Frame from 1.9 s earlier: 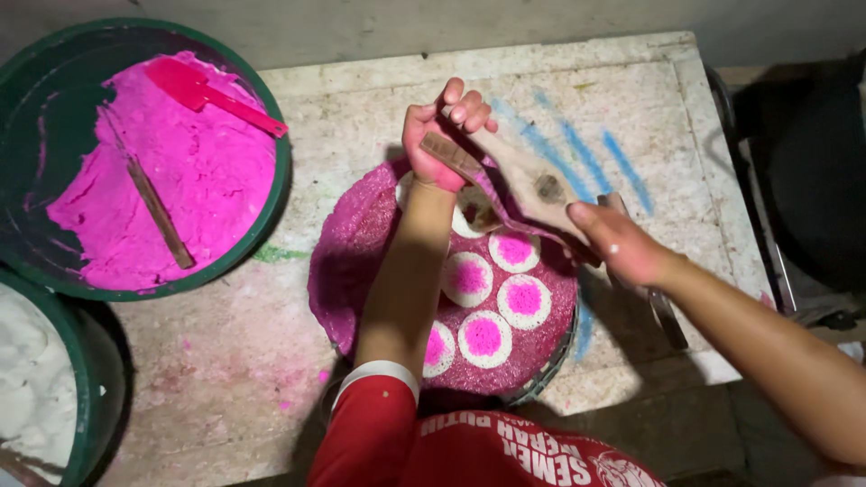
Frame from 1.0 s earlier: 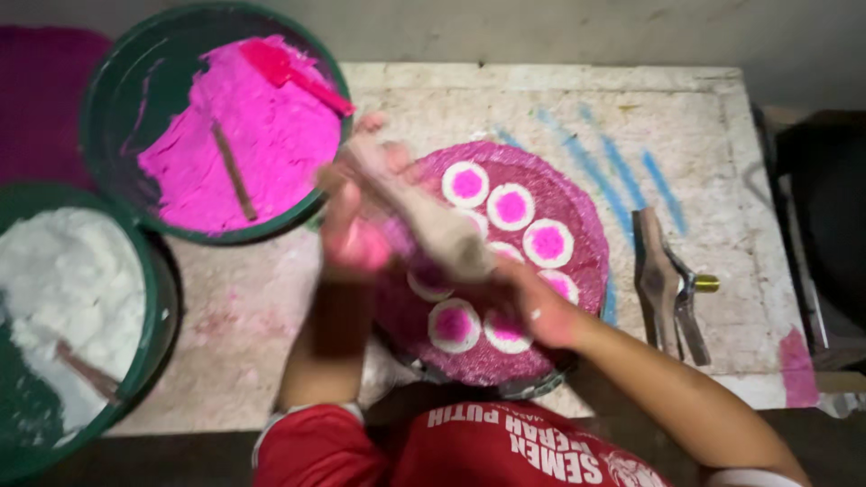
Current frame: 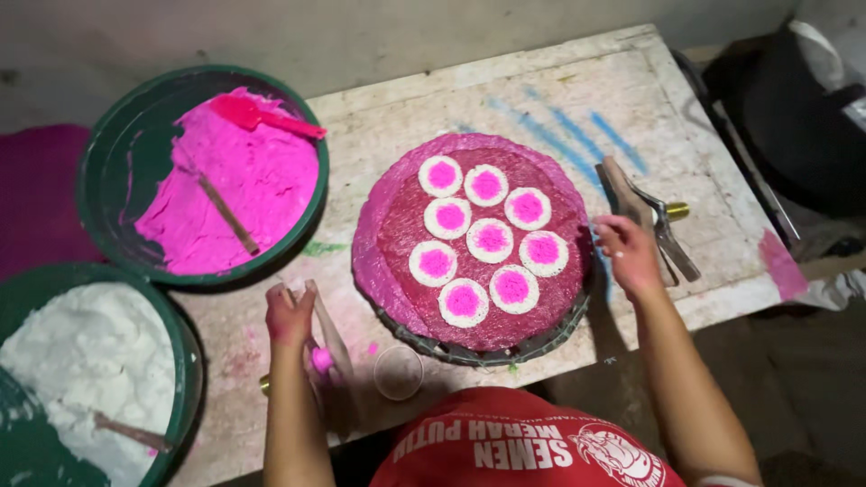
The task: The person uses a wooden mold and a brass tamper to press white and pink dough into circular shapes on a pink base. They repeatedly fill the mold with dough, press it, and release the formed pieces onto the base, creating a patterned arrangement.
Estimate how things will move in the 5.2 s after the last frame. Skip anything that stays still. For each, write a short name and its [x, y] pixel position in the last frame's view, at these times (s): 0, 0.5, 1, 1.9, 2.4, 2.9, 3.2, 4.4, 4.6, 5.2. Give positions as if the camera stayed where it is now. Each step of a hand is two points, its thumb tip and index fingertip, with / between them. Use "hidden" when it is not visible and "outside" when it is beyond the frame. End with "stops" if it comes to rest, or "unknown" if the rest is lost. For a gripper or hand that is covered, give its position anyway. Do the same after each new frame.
pink-stained wooden dough press with brass nozzle: [322, 358] [318, 336] [318, 336] [318, 336] [318, 336] [318, 336] [318, 336] [521, 246] [600, 232] [572, 234]
dark red mat with nine pink-and-white dough rounds: [487, 243] [502, 247] [498, 253] [574, 190] [658, 89] [663, 96] [631, 110] stops
thin white ring: [398, 373] [398, 373] [398, 373] [398, 373] [398, 373] [398, 373] [398, 373] [398, 373] [404, 366] [451, 263]
left hand: [315, 283]/[286, 276] [406, 245]/[393, 223] [398, 238]/[392, 233] [504, 121]/[498, 117] [608, 54]/[607, 55] [574, 100]/[567, 76] [363, 261]/[347, 247] [386, 349]/[370, 327] [380, 383]/[370, 369] [433, 253]/[420, 249]
right hand: [600, 230]/[595, 224] [578, 223]/[590, 210] [580, 223]/[588, 217] [672, 133]/[676, 127] [756, 18]/[757, 18] [691, 52]/[697, 27] [565, 192]/[561, 179] [495, 312]/[495, 277] [557, 300]/[560, 256] [550, 291]/[544, 250]

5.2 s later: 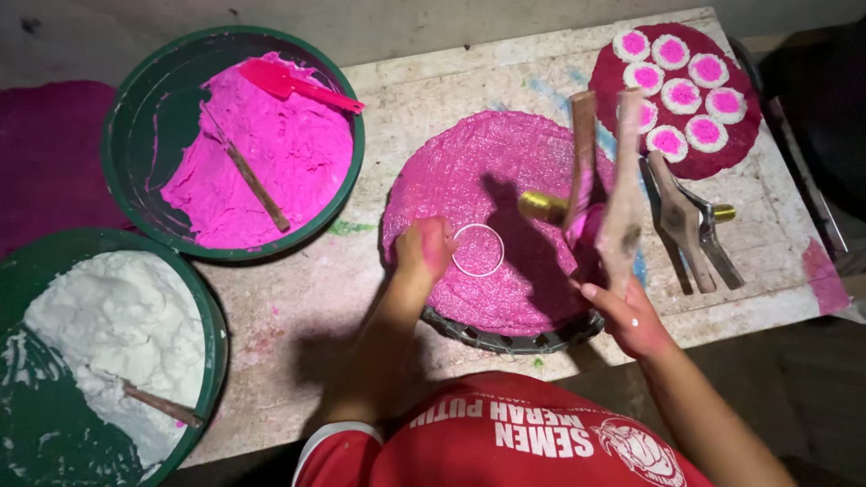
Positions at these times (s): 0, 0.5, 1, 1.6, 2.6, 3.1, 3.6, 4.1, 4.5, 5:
pink-stained wooden dough press with brass nozzle: [606, 227] [516, 233] [465, 224] [469, 215] [513, 184] [586, 204] [621, 203] [567, 408] [533, 440] [463, 276]
thin white ring: [476, 250] [471, 261] [471, 261] [471, 261] [471, 248] [472, 248] [458, 188] stops
left hand: [459, 240]/[446, 234] [384, 173]/[425, 178] [347, 196]/[380, 200] [352, 182]/[385, 190] [435, 200]/[452, 199] [476, 281]/[454, 199] [494, 232]/[462, 136] [571, 420]/[591, 411] [452, 276]/[466, 261] [433, 323]/[454, 312]
right hand: [589, 290]/[583, 245] [559, 229]/[563, 275] [497, 229]/[522, 254] [498, 224]/[516, 233] [548, 199]/[554, 215] [621, 231]/[606, 256] [640, 248]/[615, 253] [651, 445]/[628, 364] outside/[655, 466] [560, 156]/[531, 174]

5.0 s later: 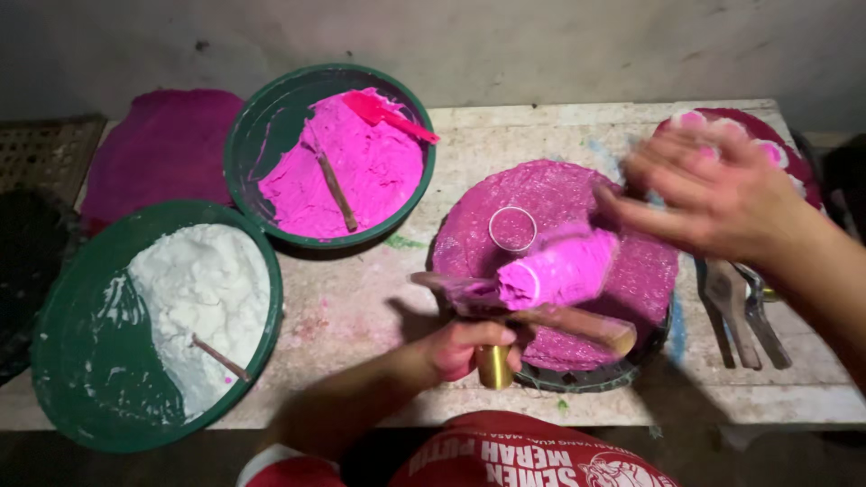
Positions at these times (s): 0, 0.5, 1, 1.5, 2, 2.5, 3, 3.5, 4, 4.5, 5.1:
pink-stained wooden dough press with brass nozzle: [521, 300] [353, 276] [279, 276] [276, 275] [251, 243] [451, 247] [457, 230] [466, 238] [500, 272] [495, 270] [469, 234]
wooden-handled pink dough knife: [333, 187] [375, 181] [365, 144] [364, 193] [409, 204] [572, 220] [615, 248] [630, 256] [584, 284] [577, 299] [617, 277]
left hand: [492, 332]/[511, 326] [379, 301]/[385, 289] [317, 293]/[324, 290] [317, 291]/[321, 284] [288, 247]/[268, 238] [463, 261]/[441, 203] [487, 252]/[486, 225] [481, 258]/[481, 231] [516, 272]/[525, 236] [521, 269]/[505, 210] [491, 244]/[463, 204]
right hand: [634, 190]/[612, 196] [367, 183]/[365, 171] [374, 148]/[371, 140] [364, 200]/[367, 192] [447, 206]/[415, 195] [602, 229]/[592, 214] [659, 278]/[607, 236] [703, 289]/[643, 241] [569, 296]/[545, 266] [578, 303]/[560, 274] [657, 314]/[628, 276]

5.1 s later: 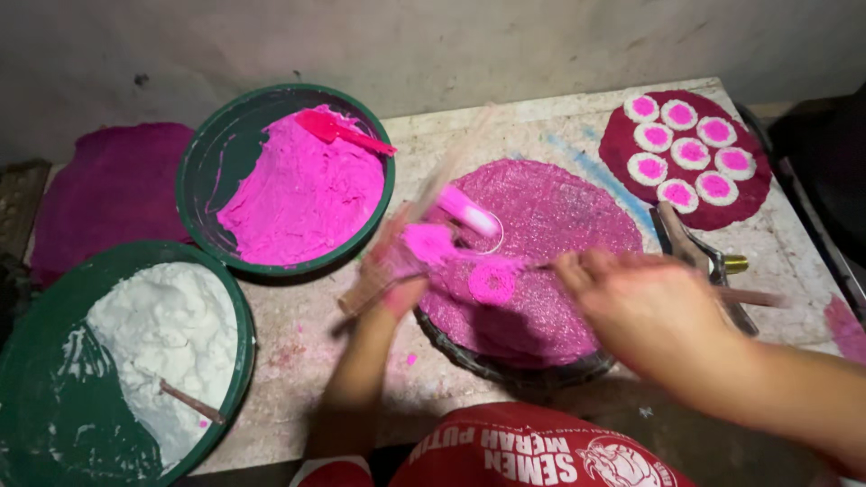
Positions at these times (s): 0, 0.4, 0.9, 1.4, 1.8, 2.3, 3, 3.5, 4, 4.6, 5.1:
pink-stained wooden dough press with brass nozzle: [428, 241] [433, 226] [440, 221] [451, 219] [470, 250] [556, 291] [532, 334] [568, 291] [640, 285] [628, 281] [632, 287]
thin white ring: [480, 233] [480, 233] [480, 233] [480, 233] [480, 233] [480, 233] [480, 233] [480, 233] [480, 233] [472, 257] [475, 264]
wooden-handled pink dough knife: [568, 268] [505, 289] [511, 281] [436, 254] [339, 229] stops
left hand: [451, 248]/[419, 211] [444, 227]/[405, 183] [460, 216]/[404, 171] [467, 251]/[459, 236] [483, 280]/[488, 261] [536, 340]/[544, 328] [535, 358]/[551, 344] [488, 289]/[483, 262] [433, 261]/[423, 244] [469, 293]/[470, 270] [476, 300]/[474, 279]
right hand: [611, 299]/[580, 265] [510, 307]/[494, 266] [524, 300]/[508, 259] [463, 283]/[434, 239] [589, 181]/[626, 105] [663, 231]/[638, 170] [555, 358]/[576, 272] [577, 370]/[552, 333] [612, 351]/[592, 315] [603, 347]/[590, 309] [608, 352]/[605, 305]

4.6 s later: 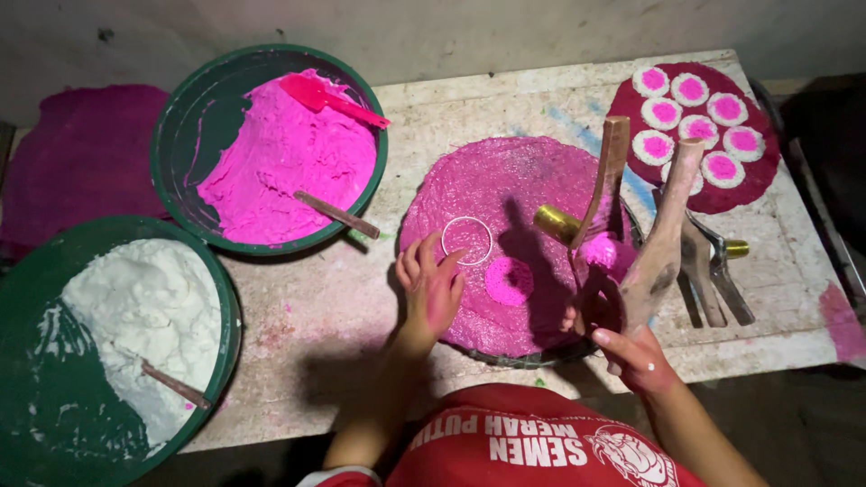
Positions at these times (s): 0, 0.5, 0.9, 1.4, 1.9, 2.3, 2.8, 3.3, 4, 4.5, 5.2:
pink-stained wooden dough press with brass nozzle: [629, 268] [633, 274] [618, 273] [517, 262] [482, 233] [489, 240] [477, 233] [506, 225] [593, 199] [644, 226] [620, 235]
thin white ring: [467, 241] [470, 249] [467, 263] [467, 263] [467, 263] [467, 263] [467, 263] [467, 263] [470, 256] [459, 218] [454, 274]
large round pink mat: [514, 246] [514, 246] [514, 249] [503, 232] [503, 232] [503, 232] [503, 232] [503, 232] [503, 232] [514, 250] [489, 239]
dark woven basket tray: [528, 358] [528, 358] [550, 359] [609, 315] [609, 315] [609, 315] [609, 315] [609, 315] [609, 315] [596, 337] [518, 158]
left hand: [462, 277]/[464, 253] [470, 282]/[469, 261] [431, 282]/[386, 247] [380, 211]/[436, 173] [385, 200]/[396, 190] [404, 211]/[411, 201] [391, 189]/[400, 187] [420, 194]/[434, 186] [481, 284]/[451, 214] [430, 255]/[384, 222] [453, 306]/[453, 294]
right hand: [600, 336]/[588, 295] [605, 341]/[603, 291] [598, 340]/[592, 296] [574, 266]/[550, 311] [518, 234]/[529, 279] [520, 243]/[542, 285] [504, 248]/[508, 250] [535, 236]/[541, 247] [627, 232]/[583, 250] [673, 272]/[616, 267] [651, 270]/[593, 266]

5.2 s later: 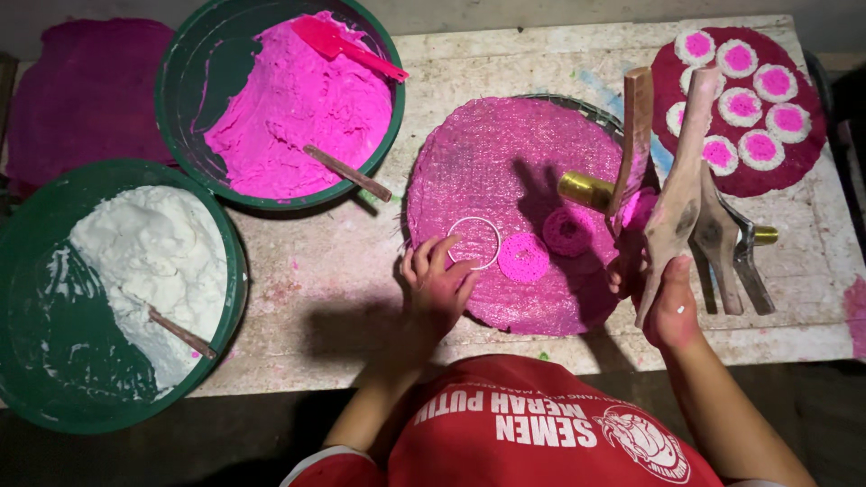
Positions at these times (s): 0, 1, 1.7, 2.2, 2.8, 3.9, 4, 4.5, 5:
pink-stained wooden dough press with brass nozzle: [660, 216] [511, 216] [489, 211] [476, 224] [611, 194] [634, 227] [637, 229] [646, 227] [631, 421]
thin white ring: [474, 243] [468, 247] [468, 247] [468, 247] [469, 246] [466, 247] [469, 249] [481, 190] [481, 190]
left hand: [470, 276]/[471, 264] [375, 159]/[413, 166] [373, 173]/[402, 187] [359, 181]/[389, 199] [453, 277]/[444, 260] [463, 272]/[453, 218] [476, 283]/[446, 211] [512, 243]/[472, 140] [657, 436]/[659, 415]
right hand: [691, 258]/[625, 248] [549, 216]/[558, 263] [521, 217]/[535, 226] [503, 230]/[507, 234] [649, 223]/[613, 238] [666, 266]/[620, 260] [667, 267]/[621, 261] [659, 275]/[621, 270] [734, 457]/[703, 363]

